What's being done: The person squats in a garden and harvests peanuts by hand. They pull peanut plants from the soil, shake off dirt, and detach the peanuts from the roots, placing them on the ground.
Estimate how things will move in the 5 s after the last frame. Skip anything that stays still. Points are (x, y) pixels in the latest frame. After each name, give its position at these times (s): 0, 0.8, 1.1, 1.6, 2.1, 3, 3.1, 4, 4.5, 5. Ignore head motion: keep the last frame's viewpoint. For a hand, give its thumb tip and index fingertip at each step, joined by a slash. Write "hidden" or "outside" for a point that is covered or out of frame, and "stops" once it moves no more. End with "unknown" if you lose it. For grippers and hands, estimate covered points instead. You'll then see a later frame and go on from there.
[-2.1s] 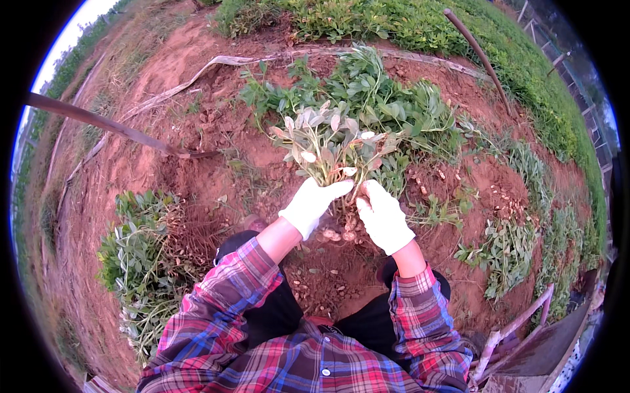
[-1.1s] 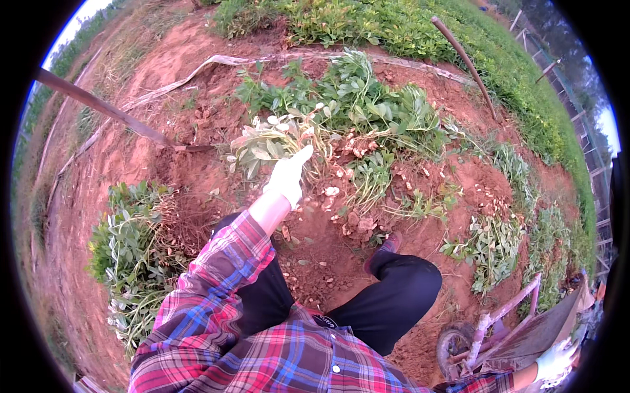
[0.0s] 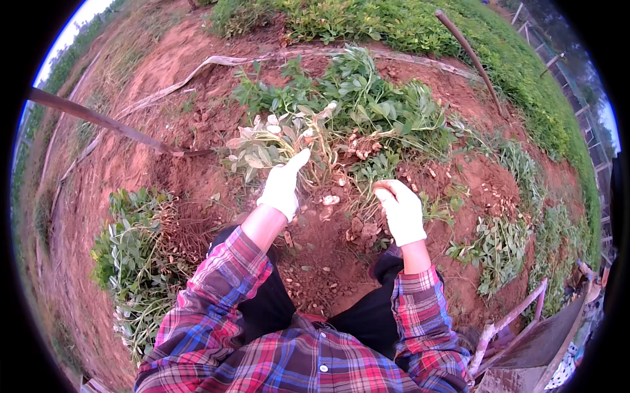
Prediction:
uprooted peanut plant with pale leaves and pods: (297, 152) (300, 157) (302, 156) (302, 156) (304, 157) (302, 154) (300, 154) (305, 151) (280, 151) (278, 165)
left hand: (305, 152)/(306, 154) (306, 156)/(309, 154) (307, 159)/(316, 161) (308, 157)/(317, 155) (304, 158)/(312, 158) (294, 149)/(301, 144) (291, 149)/(301, 143) (297, 153)/(305, 146) (276, 143)/(284, 139) (280, 147)/(286, 144)
right hand: (381, 193)/(381, 187) (377, 224)/(377, 213) (342, 191)/(349, 177) (356, 189)/(354, 190) (360, 201)/(360, 192) unknown

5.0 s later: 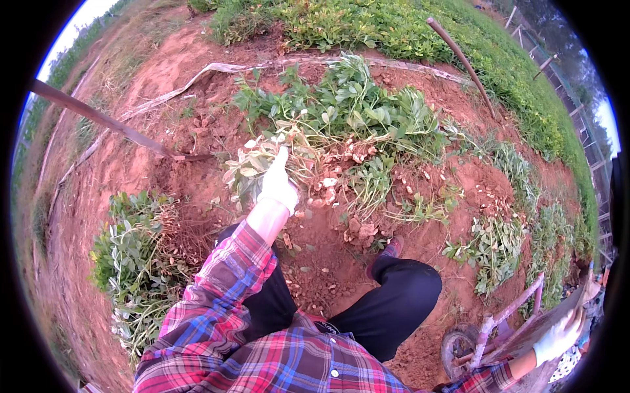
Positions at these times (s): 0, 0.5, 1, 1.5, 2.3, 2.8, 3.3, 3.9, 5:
left hand: (282, 148)/(288, 146) (299, 147)/(306, 152) (289, 148)/(291, 150) (284, 148)/(289, 149) (287, 147)/(294, 151) (272, 144)/(282, 150) (270, 145)/(284, 151) (279, 146)/(291, 152) (272, 147)/(291, 153)
right hand: (571, 311)/(579, 307) (333, 197)/(336, 185) (396, 194)/(395, 185) (577, 295)/(584, 287) (341, 193)/(339, 183) (419, 203)/(416, 195) (579, 320)/(587, 315) (323, 199)/(328, 185) (312, 205)/(309, 199)

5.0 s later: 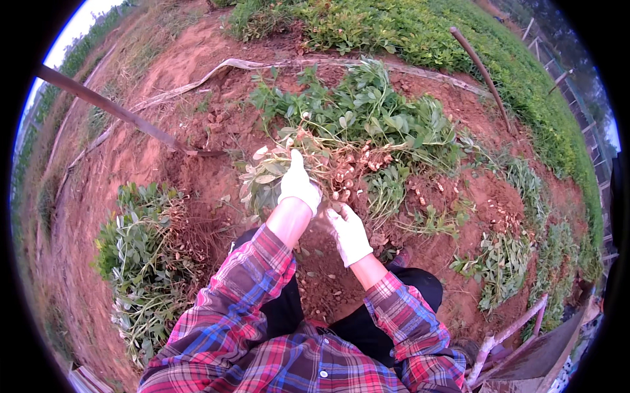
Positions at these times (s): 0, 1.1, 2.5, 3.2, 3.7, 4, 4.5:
uprooted peanut plant with pale leaves and pods: (293, 165) (311, 148) (303, 144) (313, 141) (311, 144) (318, 141) (321, 148)
left hand: (290, 150)/(308, 157) (279, 139)/(298, 140) (282, 146)/(293, 134) (278, 140)/(294, 138) (279, 143)/(297, 139) (285, 144)/(301, 139) (284, 149)/(302, 144)
right hand: (327, 212)/(324, 206) (561, 328)/(571, 318) (340, 207)/(347, 177) (460, 204)/(455, 199) (571, 337)/(578, 326) (393, 215)/(392, 197) (355, 201)/(362, 188)

